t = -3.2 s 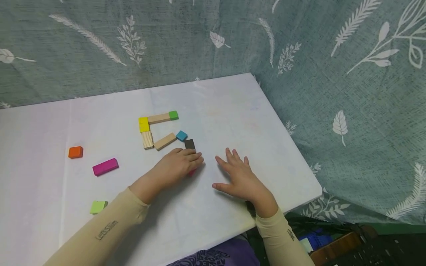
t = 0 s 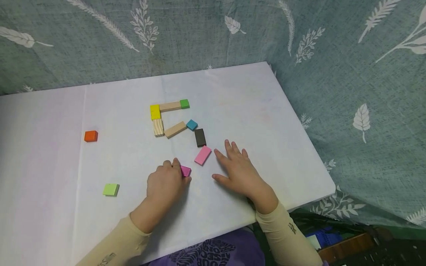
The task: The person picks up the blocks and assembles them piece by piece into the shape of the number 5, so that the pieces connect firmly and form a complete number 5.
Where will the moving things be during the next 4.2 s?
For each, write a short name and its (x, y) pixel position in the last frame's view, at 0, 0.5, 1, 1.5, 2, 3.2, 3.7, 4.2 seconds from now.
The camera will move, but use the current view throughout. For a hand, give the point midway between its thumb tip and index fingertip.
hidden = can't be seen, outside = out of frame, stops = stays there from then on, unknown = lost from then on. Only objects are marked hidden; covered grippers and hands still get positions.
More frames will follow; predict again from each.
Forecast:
magenta rectangular block: (184, 171) (185, 168) (191, 172) (192, 170) (193, 169) (194, 167) (194, 167) (190, 167)
left hand: (177, 169) (178, 167) (182, 167) (184, 168) (186, 166) (186, 164) (185, 163) (107, 187)

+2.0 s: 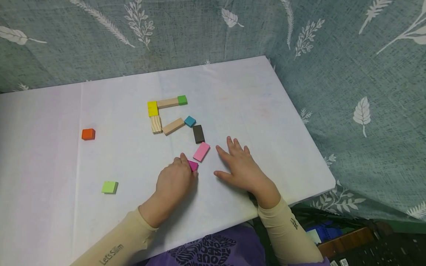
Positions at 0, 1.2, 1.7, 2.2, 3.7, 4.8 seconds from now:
light green square block: (110, 188) (110, 188) (110, 188) (110, 188) (164, 165) (170, 164)
left hand: (184, 163) (185, 161) (183, 160) (105, 185) (163, 165) (165, 167)

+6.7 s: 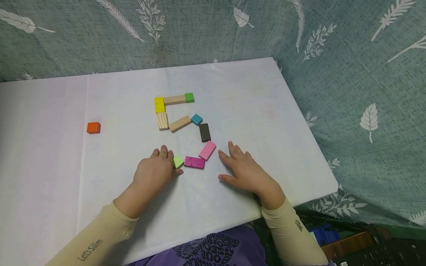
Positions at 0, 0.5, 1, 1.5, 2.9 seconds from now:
orange cube block: (94, 128) (94, 128) (94, 128) (125, 135) hidden
left hand: (171, 162) (165, 163) (79, 121) (117, 140) unknown

